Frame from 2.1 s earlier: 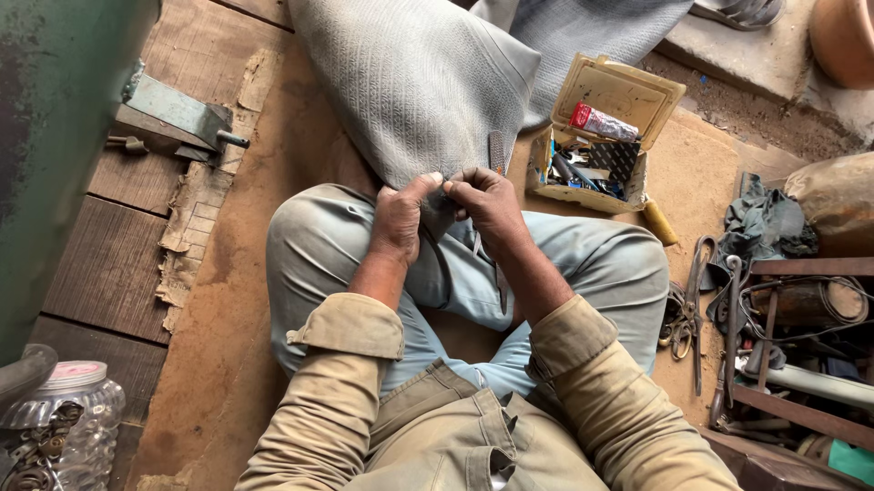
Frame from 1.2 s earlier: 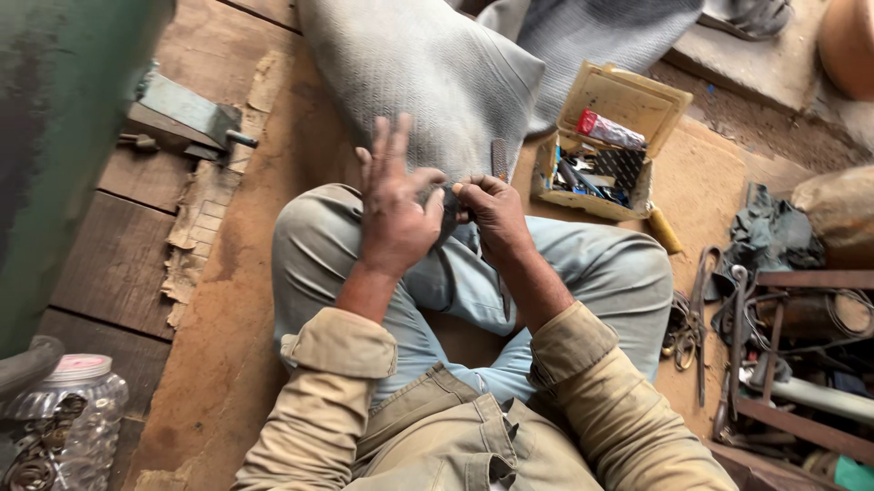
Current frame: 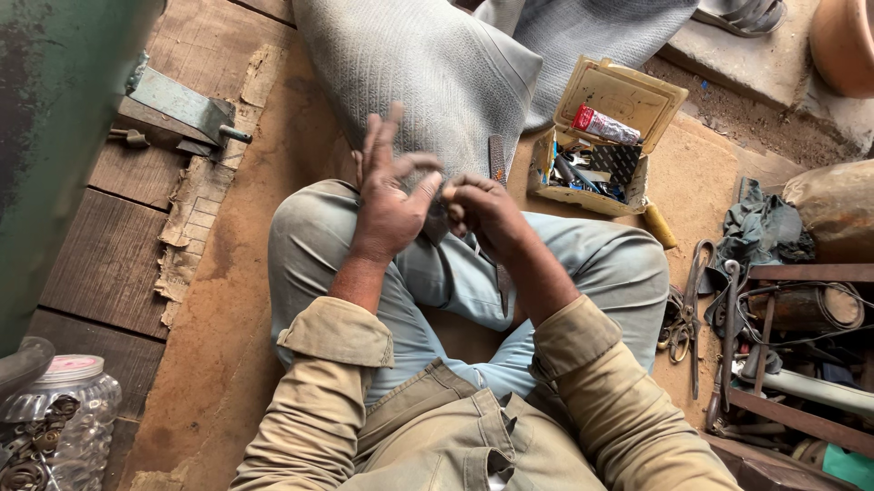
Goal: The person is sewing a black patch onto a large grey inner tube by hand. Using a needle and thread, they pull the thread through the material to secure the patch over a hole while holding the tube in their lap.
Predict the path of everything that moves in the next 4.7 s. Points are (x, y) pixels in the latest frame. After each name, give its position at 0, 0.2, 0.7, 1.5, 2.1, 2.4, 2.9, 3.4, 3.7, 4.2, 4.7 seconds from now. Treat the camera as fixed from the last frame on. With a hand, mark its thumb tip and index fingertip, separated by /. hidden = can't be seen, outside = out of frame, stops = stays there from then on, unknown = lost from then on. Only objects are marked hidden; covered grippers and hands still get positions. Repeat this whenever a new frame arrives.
large grey inner tube with black patch: (423, 85) (429, 87) (427, 90) (428, 87) (440, 90) (437, 90) (439, 91) (439, 88) (439, 88) (438, 90) (434, 94)
sewing needle with thread: (445, 191) (452, 185) (451, 174) (484, 205) (483, 202) (475, 219) (485, 263) (475, 272) (480, 259) (553, 240) hidden
left hand: (436, 177)/(438, 166) (417, 161)/(364, 128) (432, 191)/(426, 193) (427, 189)/(423, 189) (430, 189)/(427, 189) (431, 189)/(427, 187) (453, 206)/(429, 181) (460, 218)/(423, 168) (456, 215)/(421, 167) stops
right hand: (452, 191)/(451, 195) (459, 177)/(461, 183) (454, 169)/(459, 164) (490, 206)/(486, 199) (495, 203)/(486, 202) (487, 215)/(477, 223) (489, 265)/(486, 276) (478, 274)/(479, 286) (494, 261)/(484, 265) (560, 239)/(558, 218) (772, 222)/(752, 198)

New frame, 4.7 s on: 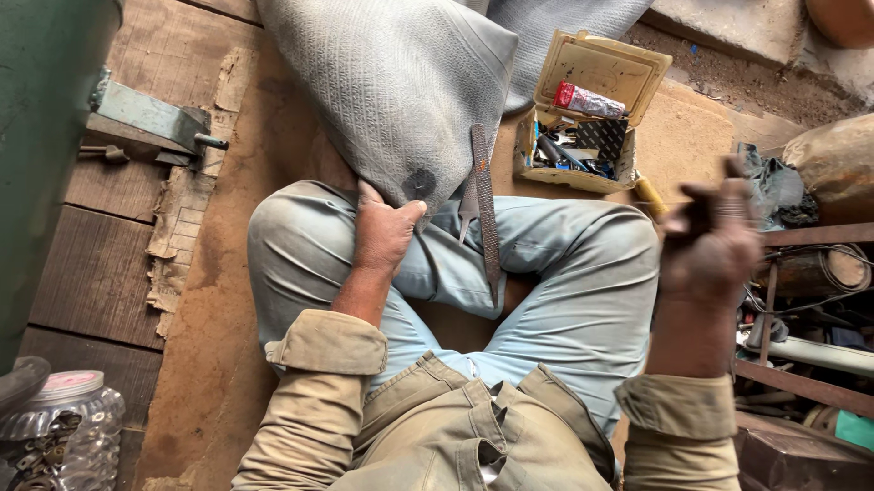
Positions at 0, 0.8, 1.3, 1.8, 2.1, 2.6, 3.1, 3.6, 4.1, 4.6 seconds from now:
sewing needle with thread: hidden hidden (419, 175) (421, 183) (421, 178) (418, 177) (424, 197) stops
left hand: (422, 204)/(387, 157) (425, 204)/(391, 160) (420, 202)/(396, 165) (421, 202)/(395, 167) (423, 202)/(394, 167) (422, 205)/(394, 171) (423, 206)/(404, 177) (419, 205)/(411, 178) (421, 206)/(410, 201) (419, 207)/(410, 204)
right hand: (750, 184)/(729, 162) (578, 161)/(567, 134) (434, 178)/(426, 169) (437, 179)/(429, 174) (433, 176)/(428, 176) (430, 176)/(424, 178) (432, 203)/(432, 196) stops

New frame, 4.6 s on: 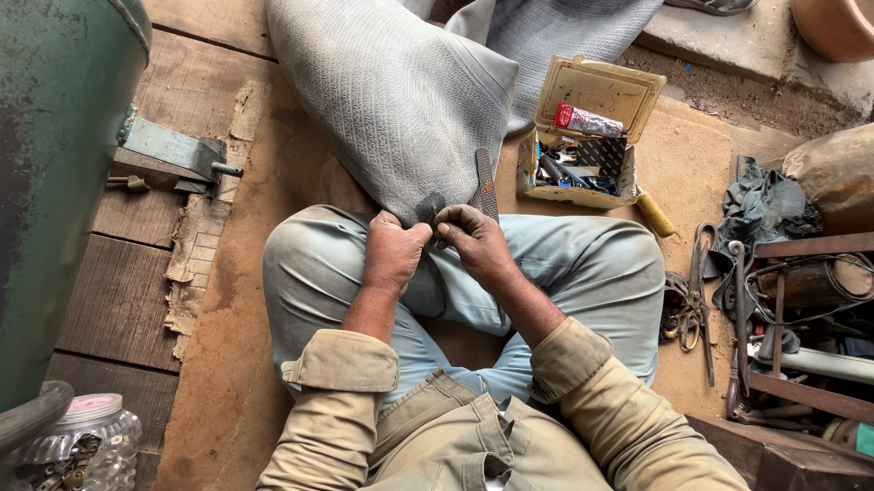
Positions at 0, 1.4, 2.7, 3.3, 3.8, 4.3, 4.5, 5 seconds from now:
sewing needle with thread: (436, 217) (438, 219) (427, 202) (434, 169) (474, 160) (518, 150) (538, 145) (453, 218)
left hand: (427, 228)/(417, 225) (425, 227)/(418, 227) (425, 228)/(423, 226) (422, 227)/(421, 222) (420, 225)/(418, 223) (422, 227)/(419, 226) (425, 230)/(423, 218) (412, 204)/(425, 197)
right hand: (441, 227)/(437, 223) (443, 227)/(444, 229) (430, 204)/(436, 201) (435, 156)/(438, 163) (631, 19)/(620, 55) (769, 27)/(743, 51) (548, 154)/(542, 144) (459, 221)/(457, 221)

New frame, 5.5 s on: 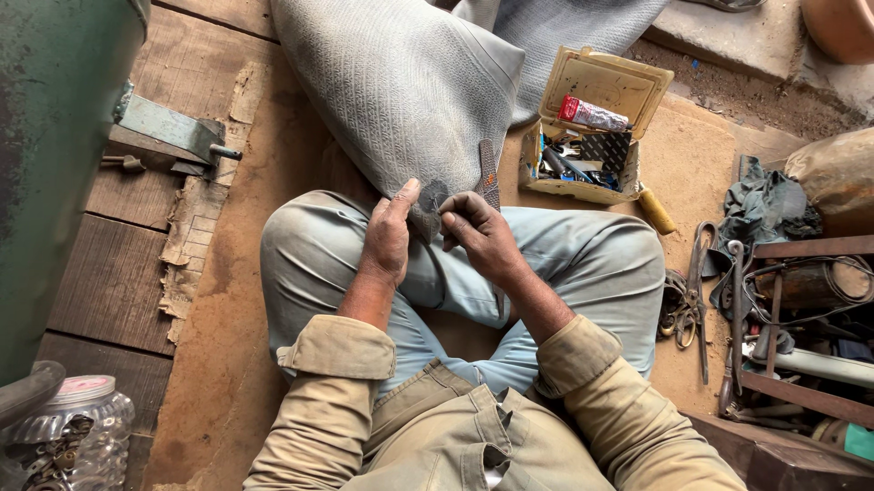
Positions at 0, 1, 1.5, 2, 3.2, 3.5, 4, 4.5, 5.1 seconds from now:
large grey inner tube with black patch: (403, 91) (408, 91) (404, 89) (405, 92) (382, 90) (374, 90) (378, 88) (403, 90) (406, 90)
sewing needle with thread: (437, 207) (438, 203) (477, 202) (475, 200) (393, 70) (388, 68) (398, 57) hidden hidden
left hand: (410, 182)/(428, 183) (409, 183)/(426, 192) (405, 181)/(427, 181) (407, 182)/(427, 181) (424, 181)/(428, 182) (425, 170)/(422, 204) (426, 174)/(436, 195) (419, 172)/(423, 185) (414, 171)/(408, 188)
right hand: (448, 216)/(444, 213) (440, 210)/(440, 206) (476, 208)/(479, 192) (468, 201)/(483, 177) (396, 68)/(392, 77) (388, 66)/(386, 73) (398, 55)/(395, 62) (449, 91)/(445, 73) outside

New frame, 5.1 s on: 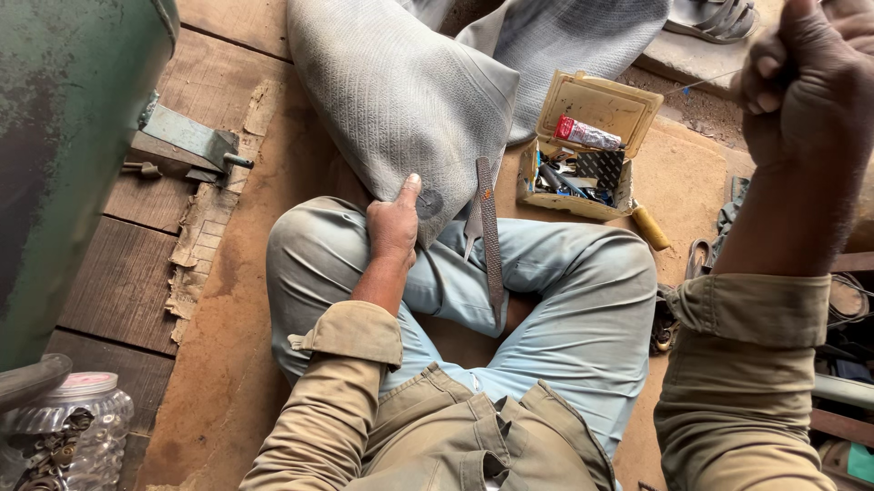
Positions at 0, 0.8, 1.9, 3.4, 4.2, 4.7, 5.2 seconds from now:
sewing needle with thread: hidden (427, 199) (430, 201) (424, 183) (422, 180) (424, 186) (424, 188)
left hand: (414, 177)/(408, 194) (415, 175)/(421, 177) (414, 172)/(419, 173) (413, 174)/(421, 185) (411, 172)/(423, 184) (413, 174)/(425, 194) (413, 175)/(423, 194)
right hand: outside/(782, 8) (466, 213)/(463, 207) (438, 213)/(443, 216) (427, 177)/(430, 178) (421, 179)/(429, 177) (426, 185)/(432, 182) (426, 188)/(430, 187)

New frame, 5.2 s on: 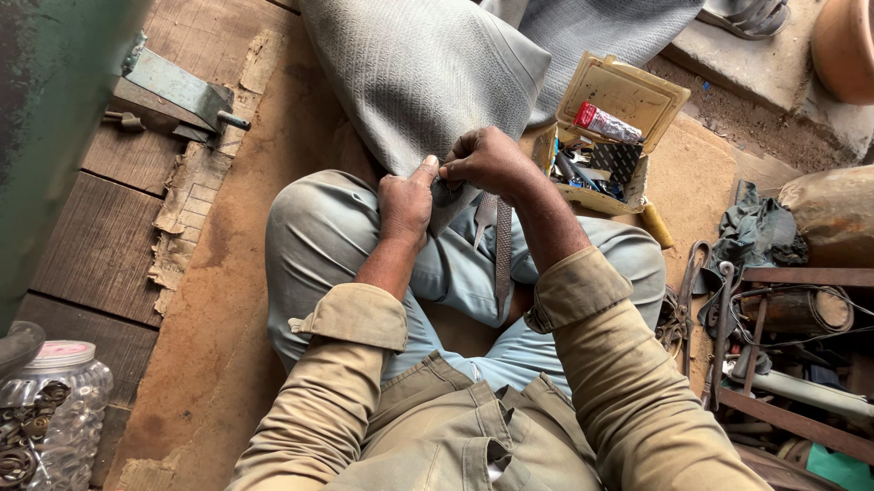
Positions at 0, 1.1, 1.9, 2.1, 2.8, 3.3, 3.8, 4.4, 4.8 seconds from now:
sewing needle with thread: (440, 172) (465, 150) (450, 192) (451, 192) (464, 175) (555, 192) hidden hidden hidden
left hand: (432, 157)/(440, 179) (433, 155)/(440, 170) (449, 168)/(444, 181) (445, 169)/(441, 185) (441, 167)/(443, 172) (442, 166)/(440, 171) (440, 166)/(439, 169) (439, 167)/(437, 173) (449, 169)/(446, 169)
right hand: (444, 173)/(448, 172) (467, 151)/(473, 146) (452, 198)/(463, 203) (454, 197)/(463, 202) (479, 173)/(475, 174) (612, 150)/(598, 151) outside/(864, 244) outside outside/(858, 350)

